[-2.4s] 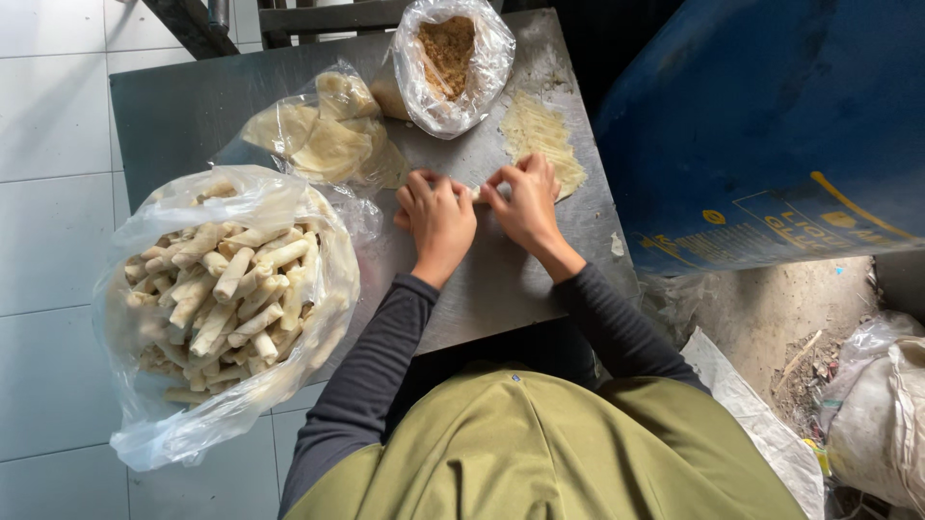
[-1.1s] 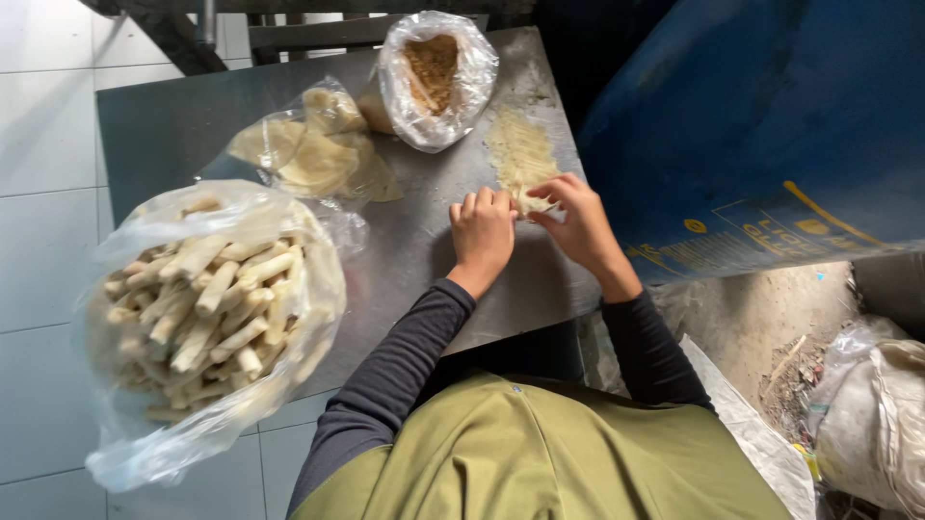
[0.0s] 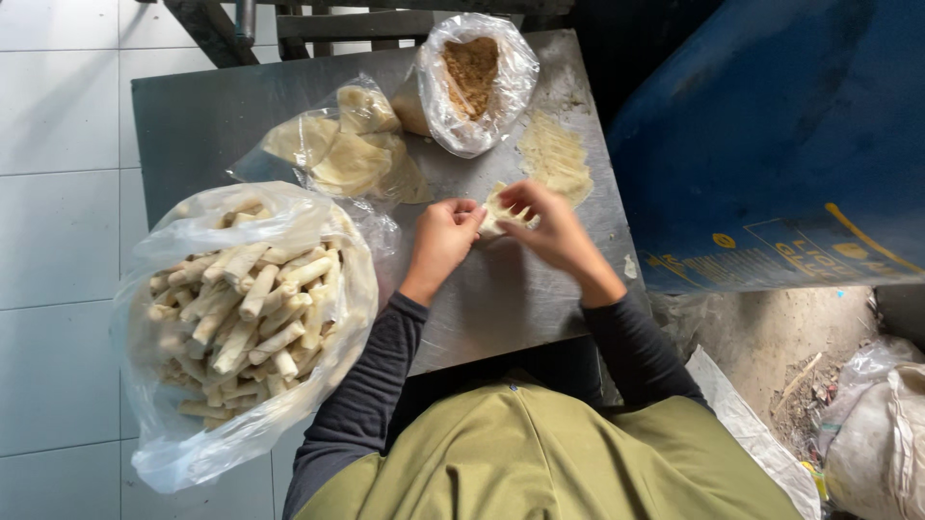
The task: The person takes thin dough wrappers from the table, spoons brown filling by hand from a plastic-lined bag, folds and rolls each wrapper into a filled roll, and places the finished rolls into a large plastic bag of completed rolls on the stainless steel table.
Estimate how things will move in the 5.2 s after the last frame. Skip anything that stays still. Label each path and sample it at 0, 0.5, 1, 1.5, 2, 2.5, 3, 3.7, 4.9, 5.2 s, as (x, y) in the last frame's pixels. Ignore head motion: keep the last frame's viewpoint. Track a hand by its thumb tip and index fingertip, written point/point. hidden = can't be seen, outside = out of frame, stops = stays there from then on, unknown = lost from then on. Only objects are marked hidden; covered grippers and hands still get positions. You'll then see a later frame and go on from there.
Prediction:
pale filled dough roll: (481, 221) (481, 219) (478, 220) (479, 223) (473, 224) (480, 221) (485, 218) (498, 223) (494, 209) (494, 205)
small clear plastic spoon: (460, 84) (459, 91) (456, 57) (476, 77) (524, 195) (515, 224) (459, 72) stops
left hand: (484, 206)/(478, 204) (500, 225)/(481, 202) (486, 220)/(475, 205) (486, 219)/(478, 216) (482, 217)/(477, 204) (486, 219)/(473, 197) (493, 213)/(489, 194) (501, 247)/(501, 224) (500, 205)/(498, 201) (498, 199)/(488, 200)
right hand: (493, 226)/(496, 202) (461, 99)/(473, 92) (484, 50)/(478, 57) (496, 67)/(492, 67) (558, 199)/(552, 194) (555, 245)/(537, 227) (507, 81)/(520, 59) (526, 219)/(533, 213) (503, 208)/(509, 204) (501, 202)/(508, 196)

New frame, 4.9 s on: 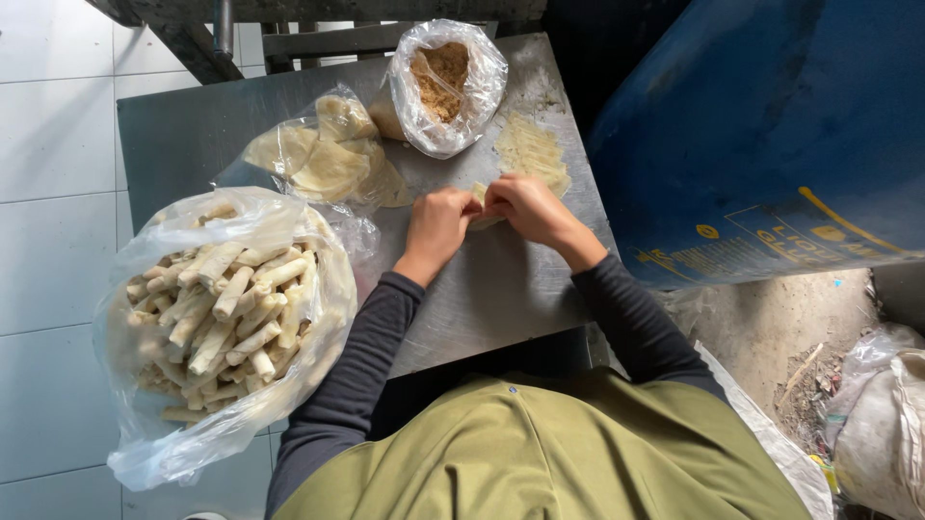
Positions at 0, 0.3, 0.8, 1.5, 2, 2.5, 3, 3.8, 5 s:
pale filled dough roll: (478, 211) (479, 208) (477, 200) (469, 200) (445, 181) (176, 329) stops
thin dough wrapper: (481, 204) (482, 203) (480, 203) (471, 201) (448, 181) hidden hidden hidden hidden
small clear plastic spoon: (435, 79) (435, 79) (435, 79) (435, 79) (435, 79) (432, 70) (429, 61) (438, 79) (488, 216)
left hand: (483, 207)/(481, 203) (481, 201)/(472, 203) (477, 197)/(469, 194) (464, 191)/(455, 184) (456, 216)/(440, 200) (473, 223)/(452, 218) (479, 215)/(467, 202) (471, 214)/(460, 202) (450, 213)/(441, 201)
right hand: (486, 210)/(492, 205) (485, 205)/(492, 198) (480, 197)/(487, 189) (473, 190)/(481, 172) (447, 188)/(447, 176) (353, 143)/(348, 126) (452, 47)/(452, 48) (453, 68)/(452, 64) (534, 232)/(518, 222)

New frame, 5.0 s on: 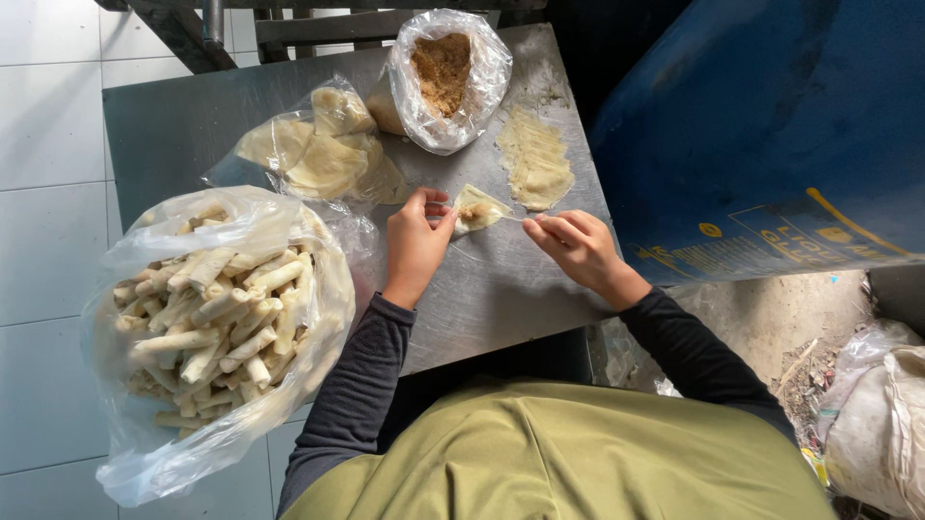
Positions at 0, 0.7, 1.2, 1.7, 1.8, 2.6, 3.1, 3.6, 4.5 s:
thin dough wrapper: (477, 211) (482, 206) (475, 204) (472, 197) (471, 192) (469, 194) (469, 189) (458, 177) (537, 191)
small clear plastic spoon: (493, 214) (439, 78) stops
left hand: (454, 211)/(444, 198) (472, 218)/(470, 212) (472, 222)/(467, 214) (472, 215)/(468, 207) (467, 207)/(467, 200) (471, 191)/(466, 190) (461, 172)/(446, 159) (440, 171)/(435, 168) (539, 179)/(533, 173)
right hand: (540, 231)/(524, 221) (500, 182)/(510, 170) (491, 219)/(496, 199) (479, 211)/(480, 207) (475, 208)/(481, 202) (473, 192)/(480, 187) (468, 171)/(481, 151) (461, 173)/(462, 156) (548, 193)/(550, 180)

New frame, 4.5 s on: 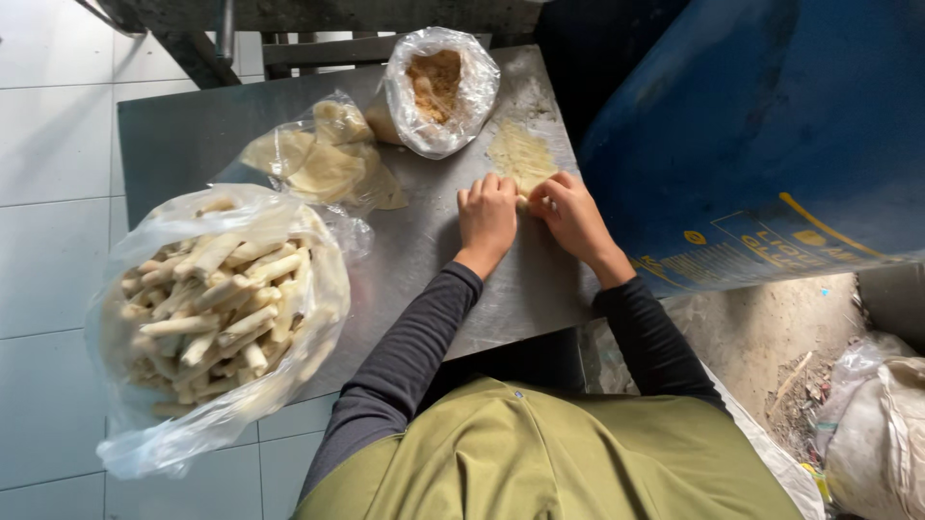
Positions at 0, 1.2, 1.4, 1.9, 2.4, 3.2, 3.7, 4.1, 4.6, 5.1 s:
thin dough wrapper: (522, 201) (451, 217) (453, 216) (452, 220) (455, 229) (451, 222) (463, 218) (471, 220) (466, 199) (466, 199)
thin dough wrapper: (529, 175) (477, 208) (478, 207) (475, 208) (473, 213) (471, 211) (474, 208) (470, 206) (465, 194) (465, 195)
small clear plastic spoon: (431, 94) (428, 86) (422, 74) (431, 85) (483, 136) (491, 213) (433, 101) stops
left hand: (524, 189)/(517, 183) (464, 212)/(459, 200) (465, 211)/(458, 201) (460, 213)/(454, 202) (455, 216)/(450, 203) (445, 205)/(448, 198) (467, 216)/(461, 211) (470, 235)/(468, 215) (467, 201)/(465, 198) (466, 197)/(460, 197)
right hand: (532, 203)/(534, 190) (445, 108)/(440, 96) (415, 66)/(416, 60) (437, 61)/(439, 57) (535, 116)/(525, 120) (528, 224)/(523, 217) (477, 155)/(482, 142) (488, 209)/(492, 202) (466, 210)/(468, 206) (468, 203)/(476, 196)

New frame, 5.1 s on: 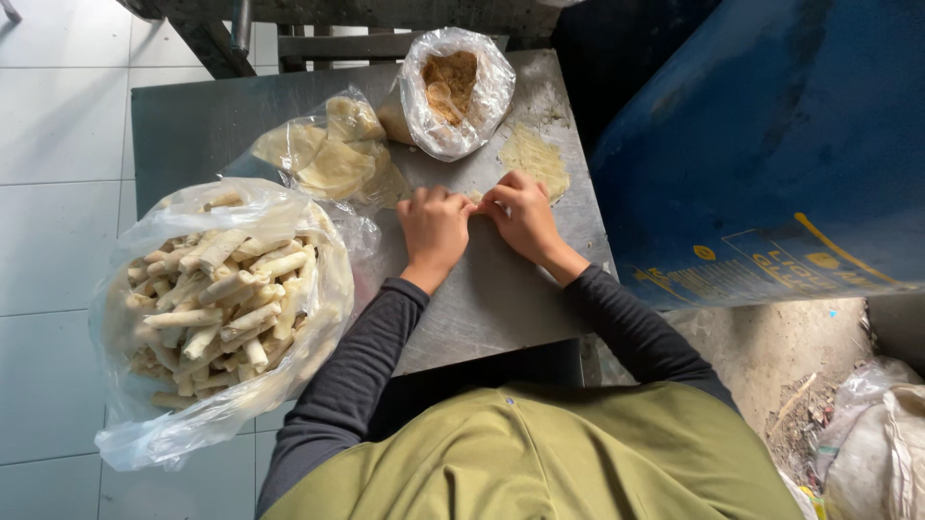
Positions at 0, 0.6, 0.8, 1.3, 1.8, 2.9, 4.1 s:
thin dough wrapper: (476, 204) (474, 194) (471, 165) (390, 203) (198, 301) stops
thin dough wrapper: (476, 201) (474, 194) (471, 165) (390, 203) hidden hidden hidden
thin dough wrapper: hidden hidden hidden (533, 171) (533, 171) (539, 175) (498, 173)
creased dough wrapper: hidden hidden hidden hidden hidden (542, 180) (509, 221)
left hand: (476, 202)/(470, 202) (464, 169)/(449, 164) (464, 138)/(441, 134) (400, 208)/(388, 208) (267, 307)/(181, 280) (544, 186)/(517, 181) (475, 175)/(479, 155)
right hand: (478, 208)/(487, 202) (471, 174)/(485, 164) (469, 137)/(481, 134) (532, 212)/(533, 205) (544, 197)/(548, 185) (549, 180)/(557, 170) (503, 220)/(510, 184)

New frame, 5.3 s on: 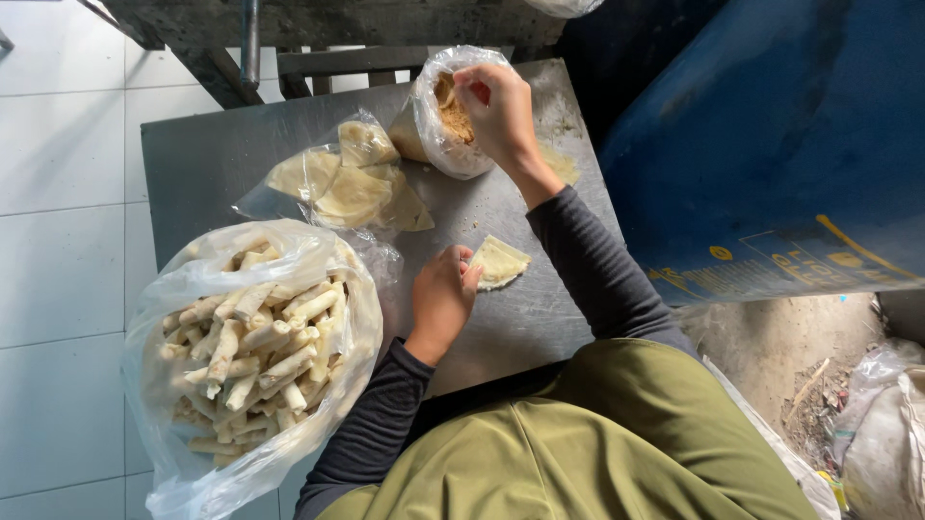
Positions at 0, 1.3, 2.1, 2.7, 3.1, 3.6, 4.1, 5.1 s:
thin dough wrapper: (499, 263) (497, 260) (505, 260) (503, 257) (504, 257) (497, 255) (493, 250) (494, 244)
small clear plastic spoon: (451, 92) (508, 259) (550, 222) (455, 107) stops
left hand: (479, 268)/(467, 257) (466, 254)/(471, 243) (495, 265)/(489, 259) (497, 269)/(493, 265) (497, 269)/(493, 265) (492, 269)/(492, 268) (491, 274)/(489, 274) (489, 266)/(489, 260)
right hand: (454, 77)/(454, 68) (554, 262)/(544, 254) (601, 222)/(589, 215) (524, 243)/(536, 231) (522, 263)/(533, 249) (514, 273)/(510, 258) (509, 284)/(499, 267) (512, 272)/(504, 259)

